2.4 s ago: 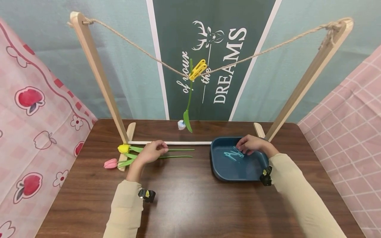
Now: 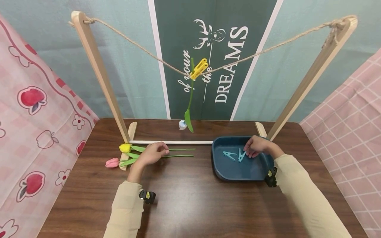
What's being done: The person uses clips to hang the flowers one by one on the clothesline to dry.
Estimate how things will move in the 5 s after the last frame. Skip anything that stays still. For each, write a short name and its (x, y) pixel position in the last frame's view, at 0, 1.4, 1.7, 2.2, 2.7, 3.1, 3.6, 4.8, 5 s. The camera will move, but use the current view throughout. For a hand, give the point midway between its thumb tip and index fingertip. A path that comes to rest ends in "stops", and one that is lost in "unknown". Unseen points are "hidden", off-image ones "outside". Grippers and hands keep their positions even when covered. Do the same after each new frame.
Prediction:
light blue clothespin: (241, 155) (237, 148) (236, 146) (231, 144) (221, 145) (214, 143) (209, 143) (204, 143) (203, 143)
left hand: (171, 152) (175, 150) (178, 149) (186, 150) (192, 151) (198, 151) (204, 151) (202, 151) (201, 150)
right hand: (252, 153) (249, 142) (247, 140) (243, 139) (232, 139) (225, 138) (220, 138) (216, 143) (216, 144)

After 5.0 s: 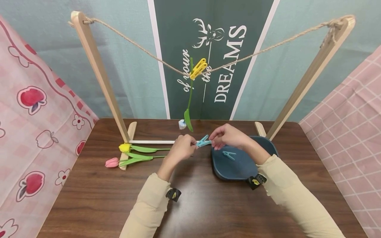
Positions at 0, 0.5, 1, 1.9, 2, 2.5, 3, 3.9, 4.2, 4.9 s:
left hand: (201, 149) (200, 148) (200, 149) (200, 147) (200, 147) (202, 146) (199, 145) (190, 144) (188, 145) (182, 148)

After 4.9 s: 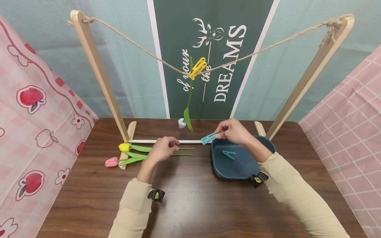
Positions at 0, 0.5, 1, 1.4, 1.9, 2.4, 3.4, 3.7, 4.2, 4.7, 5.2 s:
pink artificial tulip: (148, 157) (148, 157) (148, 157) (148, 157) (148, 157) (148, 157) (148, 156) (148, 155) (146, 152) (151, 148) (157, 146)
light blue clothespin: (209, 138) (211, 138) (212, 141) (213, 140) (214, 140) (215, 140) (216, 139) (215, 139) (216, 138) (217, 137) (218, 136)
left hand: (182, 148) (173, 151) (169, 154) (168, 154) (167, 156) (166, 157) (165, 155) (165, 153) (163, 149) (166, 144) (171, 139)
right hand: (221, 137) (222, 137) (224, 139) (224, 138) (226, 138) (226, 138) (228, 138) (227, 138) (228, 138) (229, 136) (230, 134)

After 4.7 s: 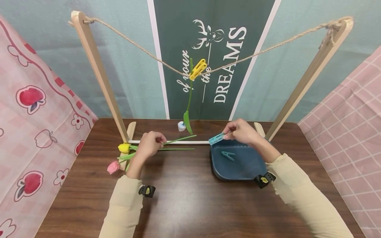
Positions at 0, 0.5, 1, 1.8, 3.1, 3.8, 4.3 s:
pink artificial tulip: (151, 149) (157, 147) (166, 144) (179, 137) (196, 119) (199, 113) (200, 112)
left hand: (166, 144) (171, 140) (177, 136) (187, 130) (202, 108) (205, 103) (206, 101)

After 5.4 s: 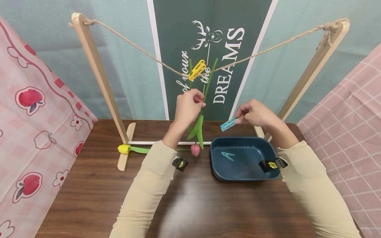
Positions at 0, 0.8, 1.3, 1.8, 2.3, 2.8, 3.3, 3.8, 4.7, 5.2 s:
light blue clothespin: (229, 124) (233, 103) (233, 93) (231, 83) (227, 73) (224, 66) (221, 65) (220, 69) (219, 73) (218, 72)
right hand: (242, 121) (248, 99) (247, 89) (245, 77) (242, 66) (240, 58) (236, 57) (233, 61) (233, 65) (232, 66)

